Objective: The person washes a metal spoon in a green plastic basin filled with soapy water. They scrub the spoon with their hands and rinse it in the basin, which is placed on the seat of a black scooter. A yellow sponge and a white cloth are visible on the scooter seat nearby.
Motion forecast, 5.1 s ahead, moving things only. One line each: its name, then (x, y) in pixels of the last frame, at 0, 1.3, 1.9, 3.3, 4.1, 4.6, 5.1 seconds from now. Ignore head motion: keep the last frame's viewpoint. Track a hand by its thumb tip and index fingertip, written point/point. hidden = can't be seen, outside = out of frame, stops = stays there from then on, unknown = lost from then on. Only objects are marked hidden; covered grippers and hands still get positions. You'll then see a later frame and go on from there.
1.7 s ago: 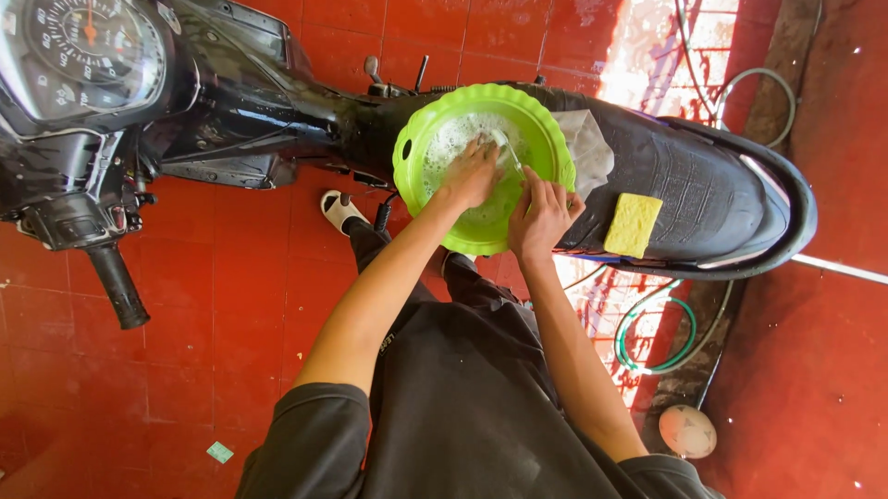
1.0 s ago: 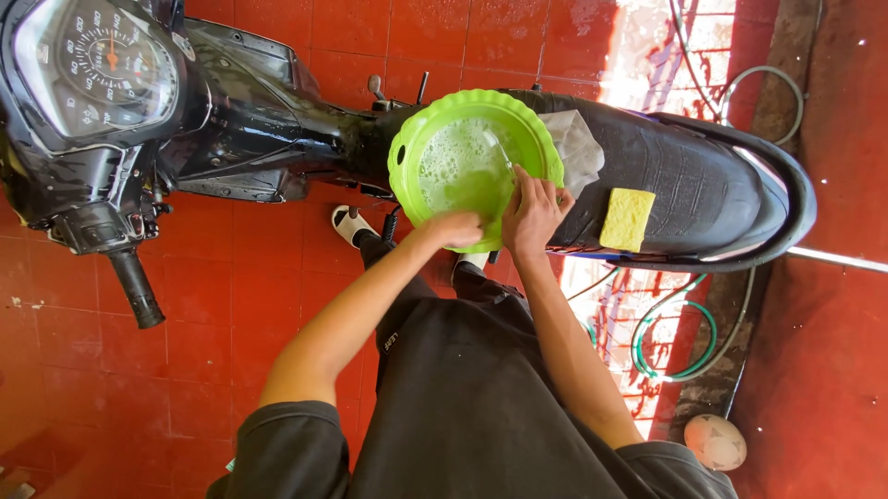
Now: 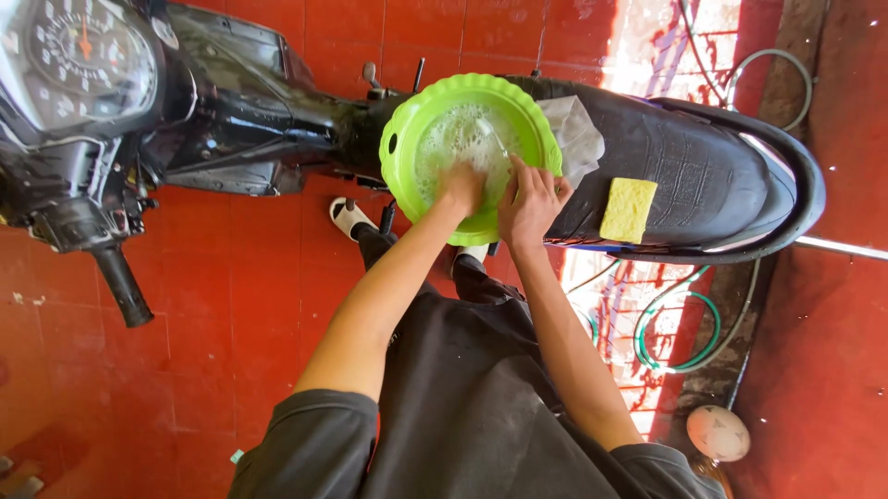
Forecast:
left hand: (488, 173)/(474, 181) (485, 223)/(443, 226) (420, 212)/(448, 201) (468, 217)/(456, 232) (426, 199)/(419, 209) (439, 211)/(426, 219) (445, 187)/(453, 171)

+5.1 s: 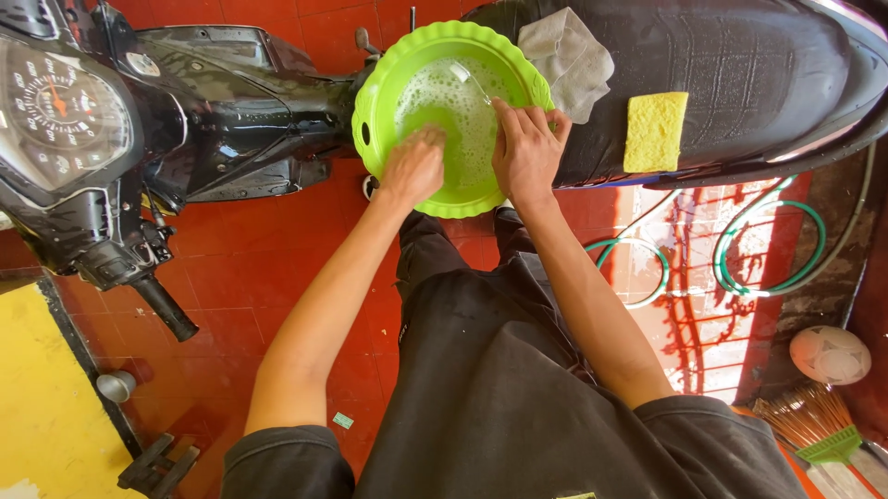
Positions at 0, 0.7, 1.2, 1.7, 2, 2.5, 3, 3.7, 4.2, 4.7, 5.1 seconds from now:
left hand: (434, 155)/(439, 135) (457, 195)/(441, 210) (428, 167)/(444, 137) (464, 196)/(448, 209) (481, 192)/(468, 214) (451, 158)/(412, 149) (485, 186)/(454, 206) (448, 177)/(412, 207) (440, 191)/(422, 210) (436, 179)/(454, 166) (433, 178)/(451, 170)

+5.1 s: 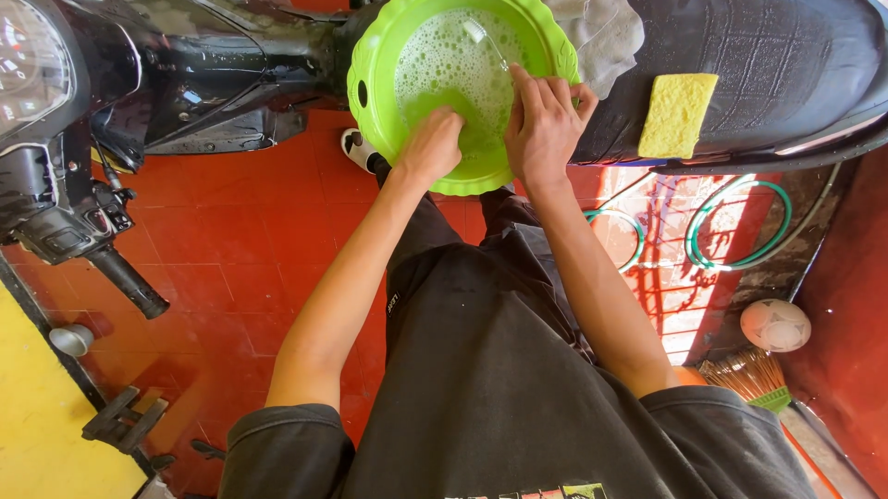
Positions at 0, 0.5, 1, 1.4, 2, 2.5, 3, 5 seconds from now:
left hand: (436, 140)/(455, 132) (446, 145)/(456, 146) (450, 151)/(456, 157) (461, 155)/(462, 165) (465, 154)/(477, 145) (488, 157)/(477, 178) (441, 141)/(441, 145) (483, 155)/(454, 128)

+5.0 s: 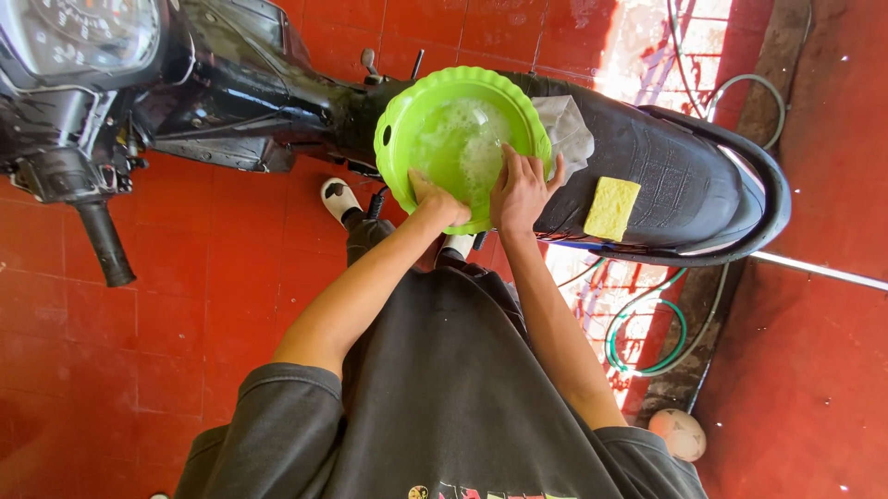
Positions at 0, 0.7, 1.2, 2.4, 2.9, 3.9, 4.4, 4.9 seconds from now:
left hand: (464, 207)/(443, 183) (456, 182)/(456, 153) (478, 211)/(443, 228) (472, 195)/(458, 170) (458, 186)/(445, 174) (456, 200)/(455, 191) (454, 201)/(461, 196) (446, 203)/(454, 198)

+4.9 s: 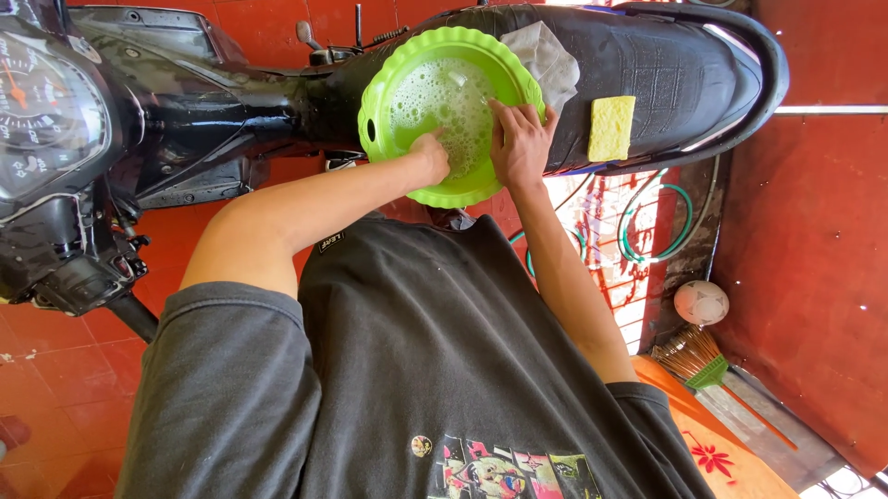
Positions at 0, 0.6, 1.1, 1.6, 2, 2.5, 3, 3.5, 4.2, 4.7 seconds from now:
left hand: (441, 181)/(446, 171) (443, 181)/(449, 151) (422, 182)/(448, 177) (452, 177)/(417, 168) (401, 161)/(403, 163) (412, 175)/(410, 183) (436, 169)/(440, 159) (452, 178)/(435, 192) (448, 173)/(436, 186) (461, 169)/(439, 182)

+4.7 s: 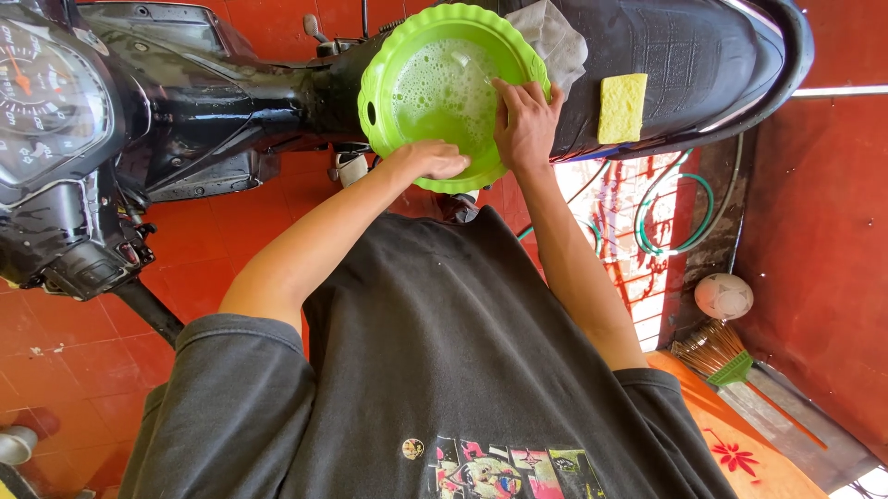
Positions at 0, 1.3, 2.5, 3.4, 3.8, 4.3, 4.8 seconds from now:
left hand: (464, 161)/(441, 175) (449, 131)/(441, 133) (473, 164)/(433, 159) (495, 167)/(498, 157) (498, 160)/(499, 140) (489, 168)/(493, 172) (468, 157)/(477, 151)
right hand: (503, 97)/(498, 80) (501, 102)/(493, 92) (504, 103)/(496, 91) stops

